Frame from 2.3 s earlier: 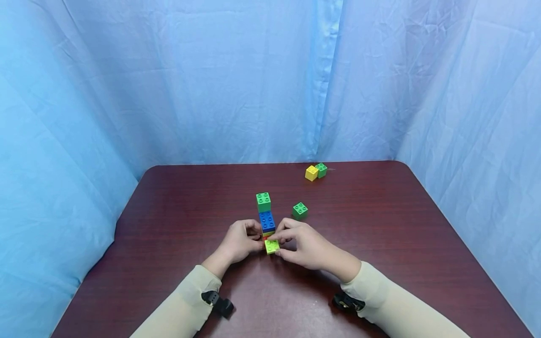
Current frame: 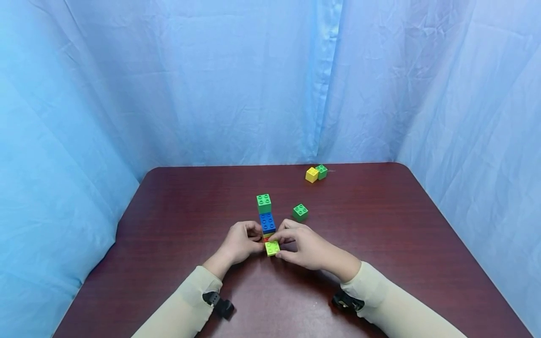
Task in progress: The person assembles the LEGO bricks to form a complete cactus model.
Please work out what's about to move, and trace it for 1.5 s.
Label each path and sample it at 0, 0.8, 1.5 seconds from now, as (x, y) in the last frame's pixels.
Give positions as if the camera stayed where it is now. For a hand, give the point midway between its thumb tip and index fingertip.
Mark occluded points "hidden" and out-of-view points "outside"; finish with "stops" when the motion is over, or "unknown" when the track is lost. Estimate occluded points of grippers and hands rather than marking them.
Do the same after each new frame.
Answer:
right hand: (276, 248) (293, 225) (304, 208)

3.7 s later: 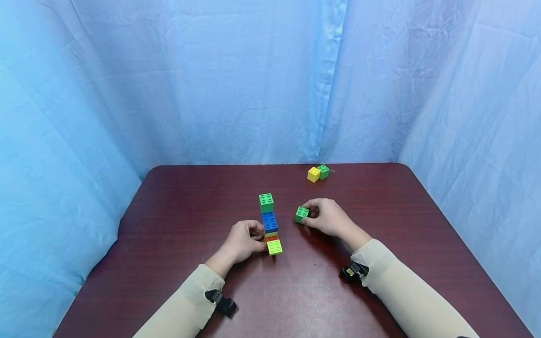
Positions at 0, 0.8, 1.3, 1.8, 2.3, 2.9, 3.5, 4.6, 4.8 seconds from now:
green square LEGO brick: (302, 215) (294, 223) (289, 233) (281, 244) (277, 248) stops
right hand: (305, 214) (298, 222) (292, 232) (285, 241) (279, 244) (279, 247) (279, 247) (301, 226) (309, 212)

